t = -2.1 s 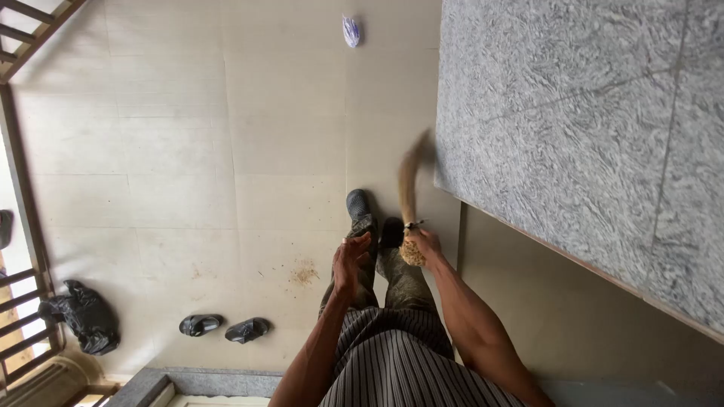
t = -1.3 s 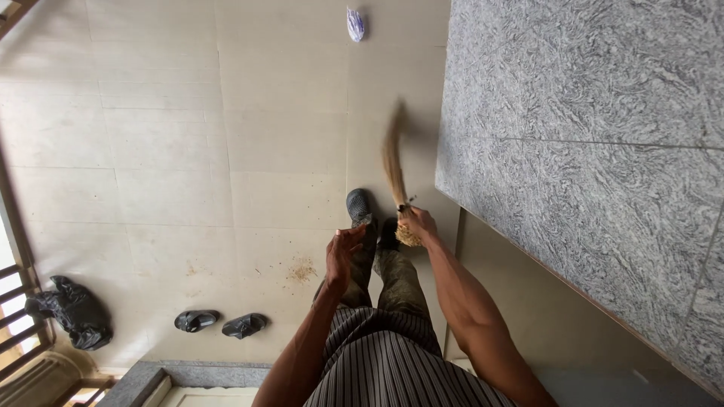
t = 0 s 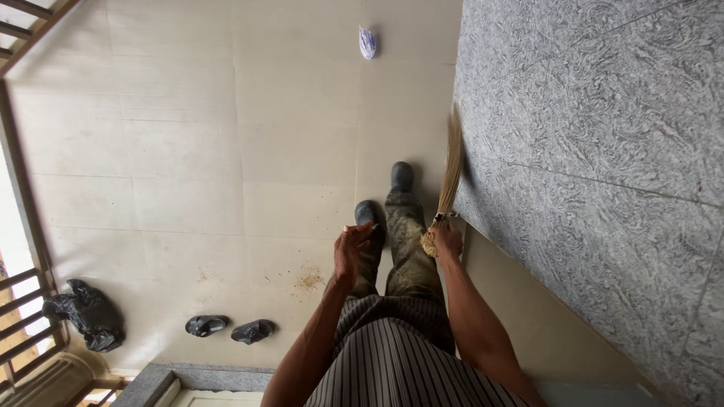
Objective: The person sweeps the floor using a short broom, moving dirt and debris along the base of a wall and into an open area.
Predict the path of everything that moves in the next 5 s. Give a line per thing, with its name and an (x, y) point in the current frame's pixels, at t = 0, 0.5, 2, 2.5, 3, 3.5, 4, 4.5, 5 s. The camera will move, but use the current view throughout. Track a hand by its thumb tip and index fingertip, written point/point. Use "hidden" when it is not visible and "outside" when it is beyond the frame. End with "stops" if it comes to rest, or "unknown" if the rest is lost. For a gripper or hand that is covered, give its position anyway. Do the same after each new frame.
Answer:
short straw broom: (450, 181) (441, 168) (427, 161) (455, 143) (423, 129) (413, 122) (457, 122) (412, 113) (412, 110)
left hand: (344, 229)/(364, 226) (366, 210)/(386, 211) (374, 196)/(394, 196) (378, 186)/(398, 185) (379, 175)/(398, 175) (385, 168)/(403, 165) (382, 152)/(402, 151) (369, 135)/(389, 133) (355, 130)/(377, 129)
right hand: (431, 230)/(446, 222) (436, 221)/(450, 208) (431, 201)/(437, 189) (447, 193)/(456, 182) (439, 186)/(444, 175) (428, 166)/(429, 156) (455, 167)/(459, 161) (433, 172)/(439, 157) (431, 150)/(438, 136)

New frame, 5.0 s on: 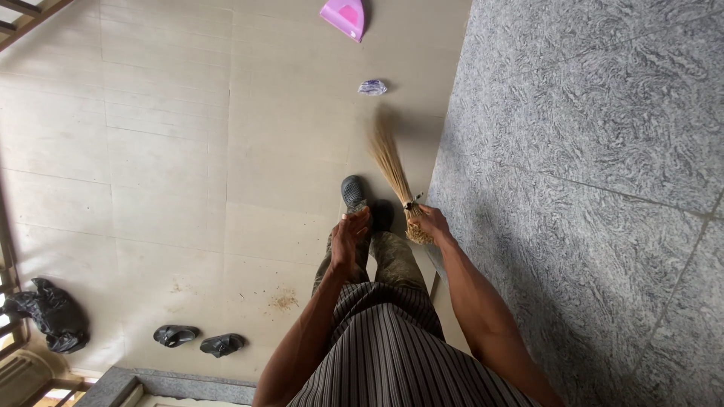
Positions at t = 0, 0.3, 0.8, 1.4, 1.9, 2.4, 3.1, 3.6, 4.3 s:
short straw broom: (397, 179) (407, 183) (383, 172) (395, 166) (443, 169) (393, 155) (382, 157) (397, 186) (426, 171)
crumpled purple and white wrapper: (372, 87) (372, 87) (372, 87) (372, 87) (344, 28) (338, 32) stops
left hand: (343, 216)/(363, 210) (342, 212)/(361, 210) (335, 208)/(356, 204) (340, 197)/(362, 195) (360, 188)/(380, 189) (363, 185)/(383, 189) stops
right hand: (411, 221)/(419, 204) (419, 238)/(429, 221) (399, 221)/(407, 204) (403, 212)/(413, 198) (427, 214)/(433, 209) (404, 220)/(415, 201) (394, 221)/(409, 199) (394, 234)/(407, 217) (413, 213)/(419, 202)

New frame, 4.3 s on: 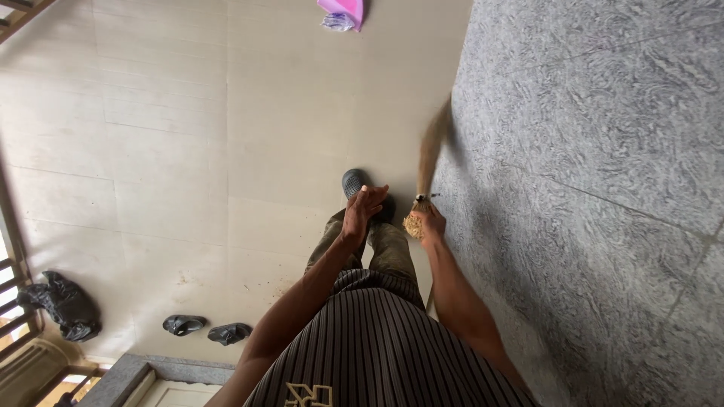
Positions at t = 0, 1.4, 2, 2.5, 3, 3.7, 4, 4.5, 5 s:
short straw broom: (427, 170) (393, 127) (376, 127) (344, 152) (340, 155) (340, 142) (341, 133) (334, 137) (331, 127)
left hand: (362, 186)/(382, 191) (364, 167)/(388, 165) (379, 145)/(366, 149) (345, 155)/(361, 155) (347, 159)/(360, 149) (342, 156)/(361, 155) (342, 135)/(365, 140) (347, 160)/(355, 149) (333, 139)/(357, 144)
right hand: (413, 212)/(419, 200) (408, 192)/(419, 173) (387, 190)/(400, 165) (343, 195)/(358, 196) (334, 185)/(355, 202) (379, 188)/(362, 177) (363, 201)/(357, 181) (331, 192)/(344, 207) (361, 185)/(354, 171)

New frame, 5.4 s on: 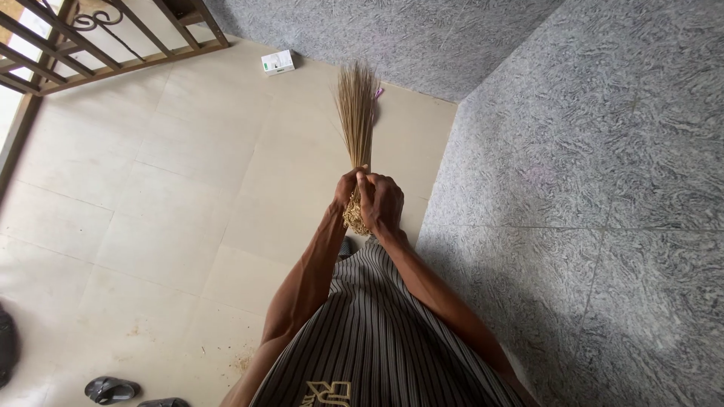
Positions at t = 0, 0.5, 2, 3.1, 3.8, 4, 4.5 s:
short straw broom: (360, 151) (353, 157) (434, 204) (394, 179) (395, 166) (394, 162) (403, 163)
left hand: (358, 168)/(371, 169) (357, 165)/(366, 165) (376, 202)/(380, 203) (388, 184)/(393, 186) (385, 177)/(392, 180) (389, 173)/(394, 176) (386, 162)/(392, 168)
right hand: (362, 175)/(366, 182) (359, 167)/(362, 171) (418, 237)/(421, 239) (415, 221)/(418, 211) (411, 201)/(411, 194) (415, 204)/(415, 196) (410, 195)/(411, 193)

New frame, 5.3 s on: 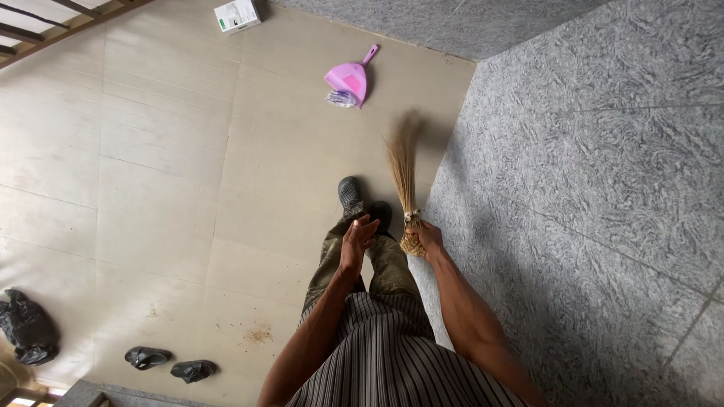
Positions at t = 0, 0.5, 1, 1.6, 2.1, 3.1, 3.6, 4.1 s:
short straw broom: (406, 187) (424, 182) (446, 157) (457, 144) (454, 129) (430, 121) (456, 145) (465, 143)
left hand: (355, 222)/(367, 215) (369, 207)/(380, 203) (382, 191)/(392, 188) (404, 185)/(411, 183) (411, 184)/(419, 181) (407, 182)/(416, 180) (394, 185)/(406, 181) (402, 185)/(415, 182)
right hand: (409, 228)/(413, 218) (415, 211)/(417, 211) (428, 199)/(434, 195) (442, 192)/(448, 186) (454, 192)/(461, 179) (440, 170)/(442, 158) (439, 181)/(440, 185) (455, 194)/(465, 185)

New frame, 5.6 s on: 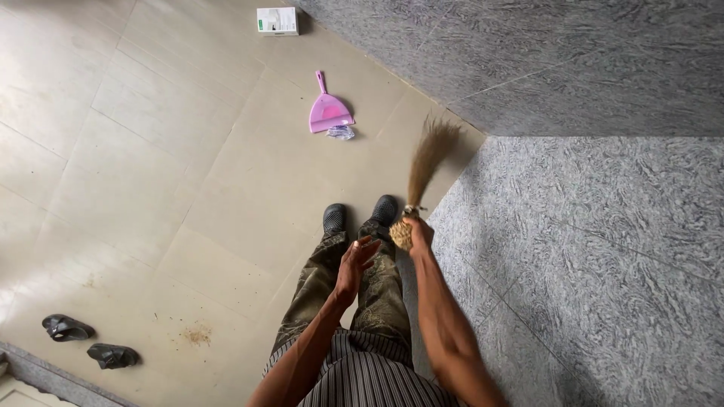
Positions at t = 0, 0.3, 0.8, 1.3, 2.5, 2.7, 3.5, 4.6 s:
short straw broom: (417, 184) (377, 159) (367, 211) (359, 227) (346, 204) (380, 179) (362, 157) (358, 119)
crumpled purple and white wrapper: (340, 132) (340, 132) (340, 132) (208, 110) (182, 104) (182, 104) hidden hidden
pink plastic dustpan: (328, 111) (328, 111) (328, 111) (328, 111) (328, 111) (328, 111) (93, 98) hidden
left hand: (354, 242)/(370, 237) (347, 243)/(363, 236) (336, 249)/(354, 241) (323, 253)/(341, 244) (311, 240)/(331, 230) (311, 233)/(332, 224) (326, 207)/(344, 200) (341, 179)/(353, 170)
right hand: (404, 217)/(406, 216) (390, 209)/(402, 191) (370, 260)/(376, 245) (359, 281)/(363, 272) (359, 263)/(373, 244) (379, 235)/(392, 219) (381, 217)/(393, 197) (383, 154)/(388, 141)

